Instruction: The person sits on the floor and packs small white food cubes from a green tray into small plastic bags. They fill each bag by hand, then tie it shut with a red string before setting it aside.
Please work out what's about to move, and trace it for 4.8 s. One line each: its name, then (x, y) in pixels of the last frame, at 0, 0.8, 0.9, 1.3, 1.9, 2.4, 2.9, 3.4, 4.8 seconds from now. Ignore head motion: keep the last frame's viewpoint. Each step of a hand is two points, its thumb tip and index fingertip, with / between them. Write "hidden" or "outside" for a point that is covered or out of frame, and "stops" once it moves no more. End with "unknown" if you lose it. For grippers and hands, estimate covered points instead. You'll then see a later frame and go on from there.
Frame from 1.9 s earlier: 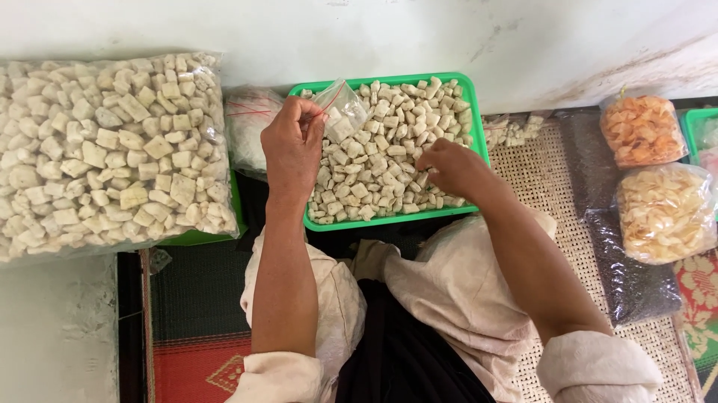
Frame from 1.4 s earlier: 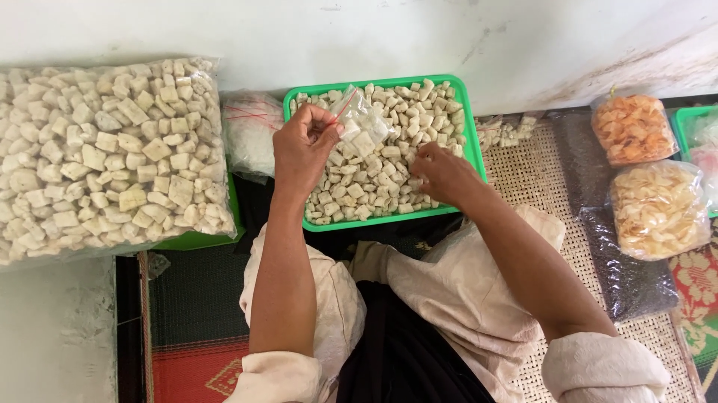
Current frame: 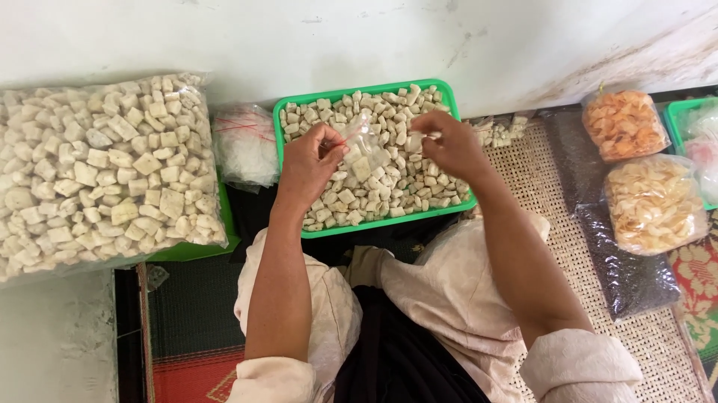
small clear zip bag: (361, 150) (357, 146) (357, 146) (356, 148) (341, 131) (328, 121) (323, 121) (326, 120) (336, 124)
left hand: (346, 150)/(342, 145) (339, 147)/(335, 143) (339, 146)/(335, 143) (340, 148)/(335, 144) (325, 138)/(321, 134) (309, 126)/(303, 125) (304, 125)/(299, 126) (306, 126)/(301, 125) (317, 128)/(312, 128)
right hand: (423, 143)/(415, 127) (390, 164)/(387, 152) (387, 168)/(386, 156) (384, 175)/(384, 161) (414, 141)/(404, 127) (345, 194)/(331, 179) (402, 147)/(390, 142) (388, 197)/(367, 183) (423, 161)/(405, 150)

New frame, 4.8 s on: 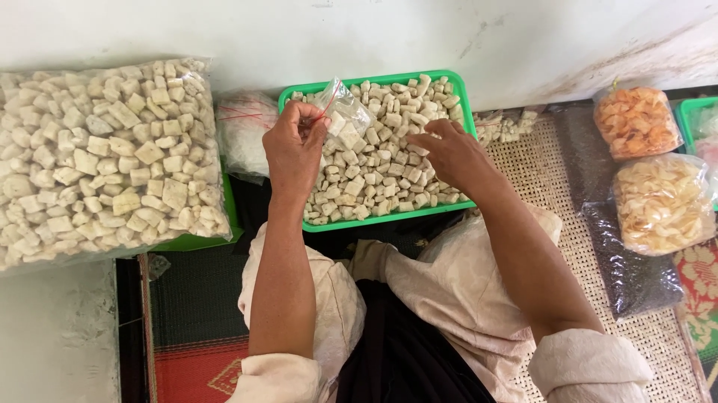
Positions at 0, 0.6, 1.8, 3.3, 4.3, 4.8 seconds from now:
small clear zip bag: (344, 115) (345, 114) (390, 175) (387, 181) (371, 147) (361, 139)
small white food cube: hidden (431, 161) (406, 137) hidden hidden hidden
left hand: (325, 119)/(319, 118) (326, 118)/(320, 117) (375, 170)/(378, 164) (378, 169)/(380, 165) (353, 148)/(358, 143) (333, 134)/(343, 131)
right hand: (431, 155)/(413, 143) (436, 171)/(427, 160) (413, 139)/(407, 123) (398, 170)/(394, 163) (444, 141)/(438, 132) (425, 169)/(420, 164)

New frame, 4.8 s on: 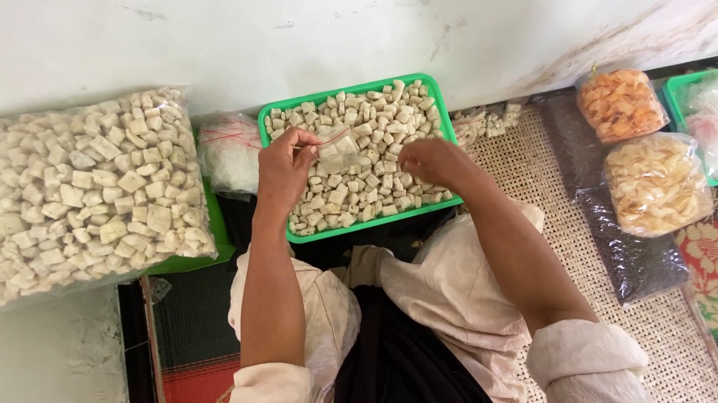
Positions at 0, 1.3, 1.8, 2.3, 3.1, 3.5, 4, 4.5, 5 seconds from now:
small clear zip bag: (337, 149) (298, 126) (294, 129) (295, 130) (349, 170) (352, 176) (353, 181) (352, 181) (356, 173)
small white food cube: hidden hidden hidden hidden (351, 138) (345, 159) (348, 165) hidden hidden
left hand: (308, 146)/(318, 143) (266, 135)/(270, 129) (262, 137)/(265, 130) (264, 136)/(269, 130) (328, 166)/(336, 162) (335, 170)/(339, 166) (337, 172)/(341, 168) (338, 168)/(341, 164) (354, 172)/(352, 142)
right hand: (407, 171)/(402, 167) (319, 208)/(315, 201) (329, 181)/(321, 176) (324, 219)/(318, 210) (353, 144)/(354, 128) (353, 159)/(358, 153) (356, 165)/(364, 160) (357, 172)/(361, 166) (359, 164)/(362, 160)

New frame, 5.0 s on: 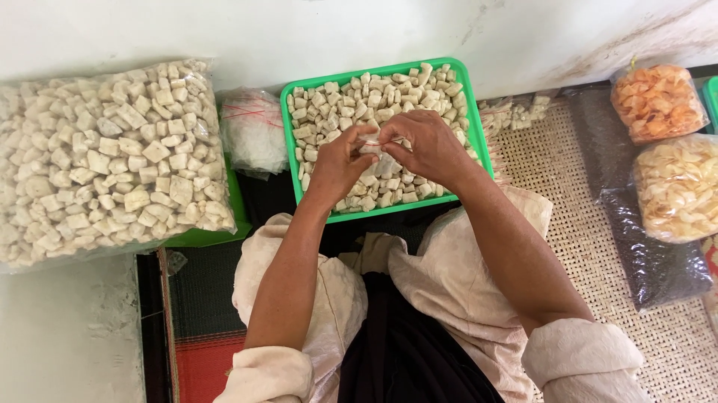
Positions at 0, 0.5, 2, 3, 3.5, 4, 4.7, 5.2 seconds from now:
small clear zip bag: (378, 157) (386, 165) (515, 253) hidden hidden hidden hidden hidden
small clear zip bag: hidden hidden hidden hidden hidden (252, 116) (357, 129) (368, 145)
left hand: (376, 156)/(376, 125) (380, 148)/(387, 141) (377, 213)/(368, 193) (44, 91)/outside (89, 93)/(31, 83) (92, 96)/(39, 89) (352, 93)/(353, 96) (368, 130)/(358, 123)
right hand: (382, 147)/(386, 143) (390, 149)/(392, 145) (526, 251)/(522, 249) (310, 142)/(303, 141) (265, 143)/(249, 109) (272, 132)/(273, 127) (377, 119)/(379, 50) (378, 122)/(372, 99)

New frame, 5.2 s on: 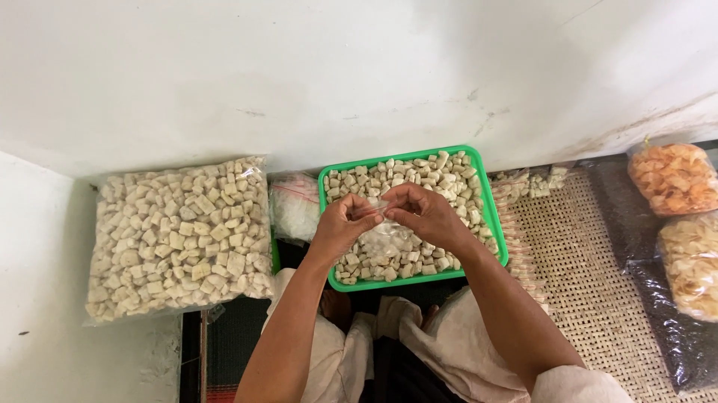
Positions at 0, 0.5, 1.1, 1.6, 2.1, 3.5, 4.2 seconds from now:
small clear zip bag: (380, 233) (389, 225) (388, 243) (388, 248) (356, 214) (388, 236) (388, 219)
left hand: (381, 219)/(373, 211) (391, 225)/(381, 220) (392, 240)/(385, 215) (377, 241)/(377, 241) (339, 218)/(338, 219) (376, 230)/(376, 229) (372, 223)/(373, 221)
right hand: (388, 217)/(384, 197) (406, 211)/(403, 180) (394, 243)/(402, 242) (397, 241)/(396, 238) (432, 187)/(426, 178) (387, 222)/(382, 220) (400, 228)/(397, 196)

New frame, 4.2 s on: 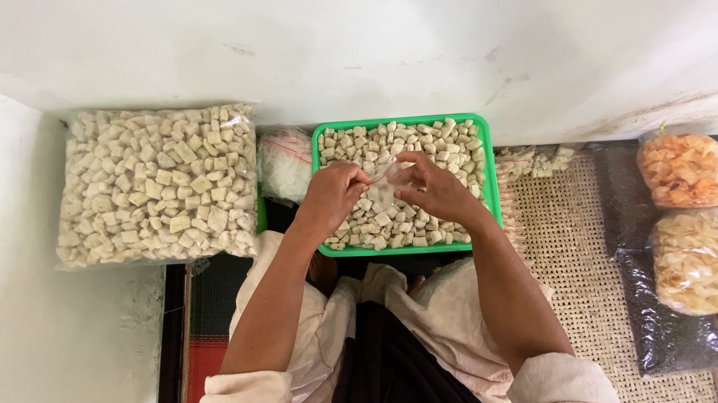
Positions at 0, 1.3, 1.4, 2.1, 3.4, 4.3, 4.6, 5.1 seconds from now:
small clear zip bag: (383, 187) (378, 167) (365, 155) (360, 158) (377, 208) (381, 205) (383, 202) (351, 160)
left hand: (366, 190)/(367, 188) (355, 176)/(359, 174) (341, 167)/(344, 164) (338, 170)/(339, 166) (368, 195)/(366, 196) (375, 197)/(374, 198) (375, 193)/(374, 193) (330, 167)/(331, 162)
right hand: (395, 198)/(395, 163) (394, 178)/(391, 165) (403, 160)/(394, 149) (384, 192)/(380, 183) (390, 199)/(383, 193) (402, 200)/(388, 201) (391, 211)/(382, 190) (400, 167)/(386, 162)

